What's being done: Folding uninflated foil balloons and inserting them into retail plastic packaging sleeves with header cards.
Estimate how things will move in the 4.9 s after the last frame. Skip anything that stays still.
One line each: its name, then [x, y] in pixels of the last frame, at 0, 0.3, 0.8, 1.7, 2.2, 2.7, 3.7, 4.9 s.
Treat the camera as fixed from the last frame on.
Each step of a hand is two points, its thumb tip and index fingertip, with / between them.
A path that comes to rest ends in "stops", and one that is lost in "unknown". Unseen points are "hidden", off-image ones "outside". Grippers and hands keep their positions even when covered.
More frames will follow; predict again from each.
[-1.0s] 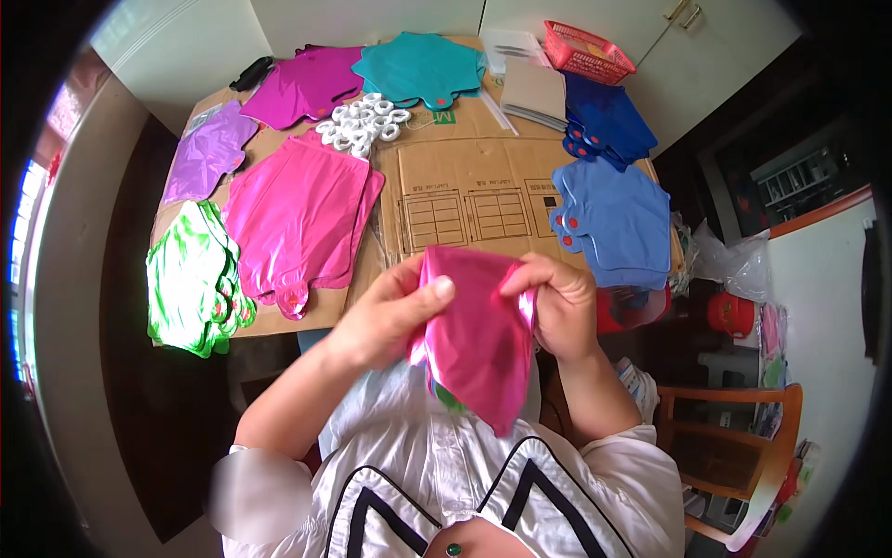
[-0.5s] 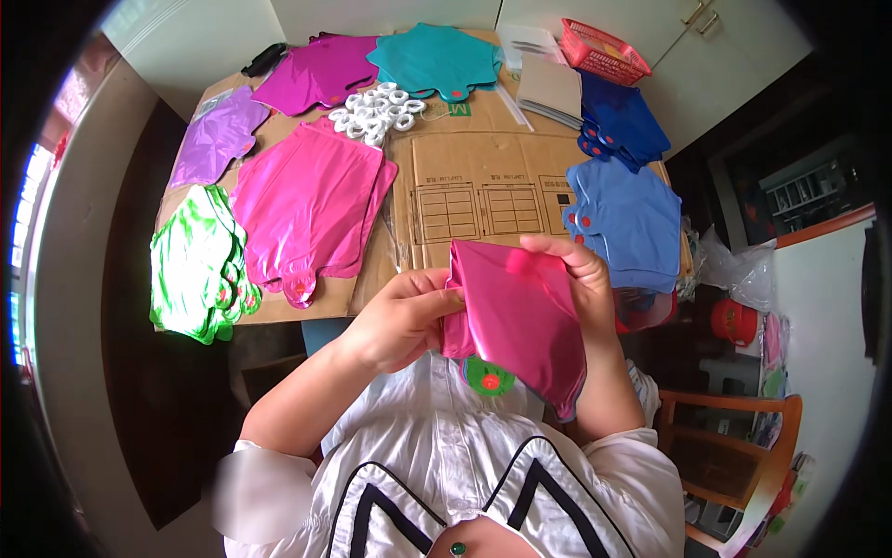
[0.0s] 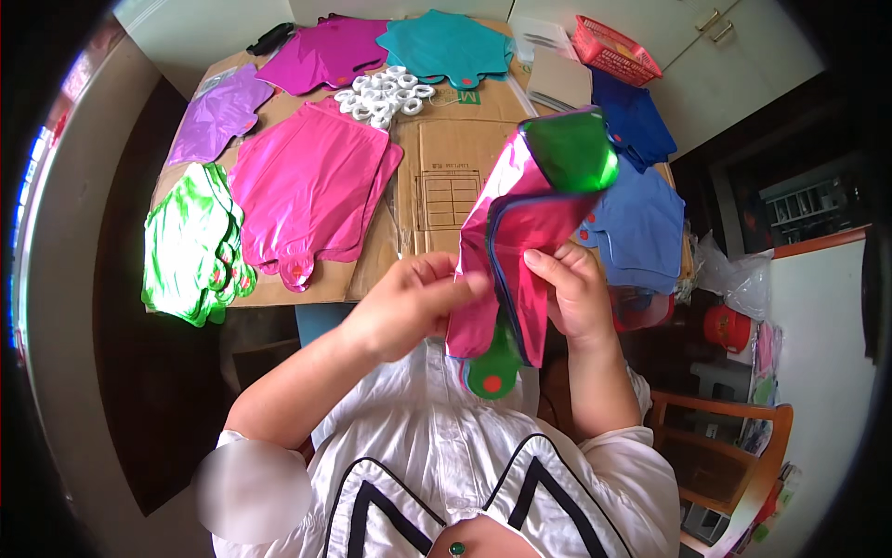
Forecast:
pink-wrapped bundle of foil balloons: [516, 258] [498, 254] [500, 252] [529, 324] [515, 335] [488, 317] [489, 310] [488, 273]
left hand: [477, 273]/[485, 276] [469, 269]/[476, 260] [476, 261]/[476, 253] [478, 273]/[500, 264] [486, 312]/[504, 281] [459, 286]/[472, 269] [453, 297]/[465, 303] [453, 298]/[457, 285]
right hand: [531, 251]/[521, 242] [522, 253]/[507, 245] [517, 247]/[507, 244] [544, 275]/[543, 278] [532, 256]/[513, 248] [525, 303]/[516, 276] [523, 303]/[522, 328] [496, 304]/[492, 295]

